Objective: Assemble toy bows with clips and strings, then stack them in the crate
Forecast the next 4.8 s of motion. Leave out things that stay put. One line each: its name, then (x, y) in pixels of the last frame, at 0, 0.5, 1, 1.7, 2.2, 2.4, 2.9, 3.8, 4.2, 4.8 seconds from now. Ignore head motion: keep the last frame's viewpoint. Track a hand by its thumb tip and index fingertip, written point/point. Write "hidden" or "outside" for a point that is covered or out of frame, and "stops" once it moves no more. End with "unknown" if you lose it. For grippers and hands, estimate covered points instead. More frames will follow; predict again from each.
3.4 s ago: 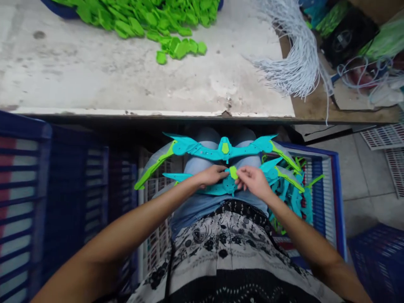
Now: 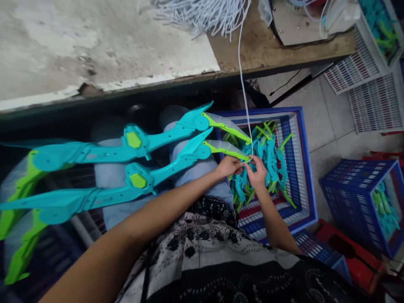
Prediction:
teal and green toy bow: (134, 141) (134, 141) (134, 141) (134, 141) (135, 141) (135, 140) (130, 139) (153, 135) (144, 134) (156, 141)
teal and green toy bow: (138, 181) (143, 185) (142, 203) stops
green plastic clip: (138, 180) (143, 184) (146, 195) stops
white bow string: (242, 84) (216, 131) (179, 196) stops
white bow string: hidden hidden hidden (248, 81) (247, 82) (247, 83) (247, 77) (152, 140) (84, 165) (9, 226)
right hand: (245, 163)/(248, 155) (249, 173)/(256, 156) (216, 21)/(225, 24) (254, 145)/(255, 146) (253, 146)/(251, 148) (252, 146)/(250, 148) (248, 144)/(248, 140) (251, 138)/(260, 125) (233, 119)/(238, 108) (128, 151)/(88, 132)

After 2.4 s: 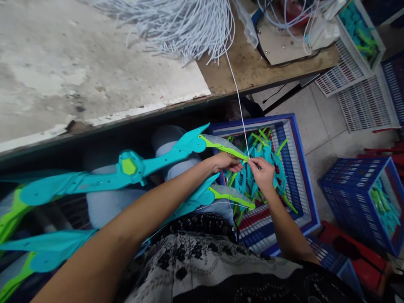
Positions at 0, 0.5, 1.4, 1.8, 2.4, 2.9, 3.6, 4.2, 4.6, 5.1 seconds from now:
teal and green toy bow: (129, 167) (124, 166) (150, 158) (142, 160) (156, 163) (148, 161) (152, 161) (159, 170) (137, 172) (130, 179)
white bow string: (239, 101) (238, 94) (146, 173) (73, 222) outside outside outside (18, 264) (27, 290) outside
left hand: (243, 165)/(242, 164) (233, 159)/(233, 161) (30, 192)/(58, 196) outside outside unknown
right hand: (249, 161)/(247, 162) (244, 159)/(244, 153) (247, 152)/(255, 137) (227, 137)/(232, 126) (122, 180)/(79, 165) (122, 181)/(98, 169) (124, 180)/(96, 170) (111, 191)/(87, 178) outside unknown

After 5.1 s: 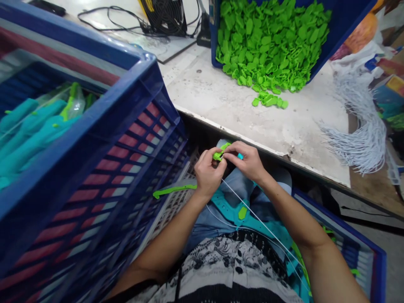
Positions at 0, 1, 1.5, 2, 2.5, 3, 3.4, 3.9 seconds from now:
white bow string: (262, 222) (260, 228) (265, 226) (269, 228) (264, 227) (260, 227) (261, 229) (269, 231)
left hand: (222, 157)/(222, 151) (211, 158)/(214, 159) (223, 157)/(218, 159) (227, 165)/(227, 161) (224, 175)/(226, 177) (225, 177)/(229, 179) (228, 181)/(230, 181) (229, 176)/(231, 178)
right hand: (224, 153)/(222, 154) (220, 160)/(217, 163) (222, 156)/(214, 150) (227, 160)/(222, 162) (228, 172)/(226, 176) (230, 176)/(229, 180) (234, 179)/(232, 183) (245, 188)/(247, 178)

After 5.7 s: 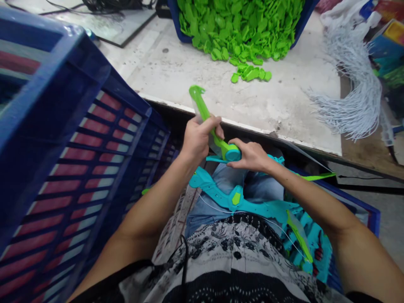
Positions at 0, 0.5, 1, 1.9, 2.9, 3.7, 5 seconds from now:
teal and green toy bow: (271, 162) (268, 163) (265, 167) stops
teal and green toy bow: (236, 200) (236, 200) (235, 201) (255, 217) (250, 225) (240, 227) (244, 227)
white bow string: (249, 213) (249, 213) (242, 214) (213, 254) (222, 240) (220, 231) (234, 236)
white bow string: (303, 151) (296, 153) (282, 151) stops
left hand: (224, 118)/(216, 128) (191, 141)/(187, 138) (204, 192)/(201, 194) (156, 187)/(164, 186) (173, 167)/(165, 158) (166, 161)/(170, 158) (172, 142)/(171, 148)
right hand: (226, 164)/(227, 144) (225, 164)/(223, 142) (202, 177)/(198, 175) (204, 196)/(194, 177) (198, 194)/(191, 179) (178, 135)/(185, 139) (175, 148)/(162, 141)

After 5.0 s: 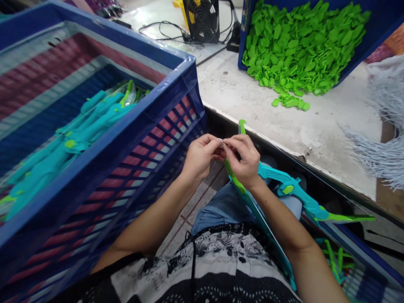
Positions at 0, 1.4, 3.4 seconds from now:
teal and green toy bow: (288, 187) (288, 187) outside
teal and green toy bow: (265, 227) (269, 234) outside
left hand: (224, 140)/(220, 145) (229, 149)/(232, 146) outside
right hand: (225, 145)/(218, 138) (240, 155)/(237, 156) (221, 129)/(215, 97)

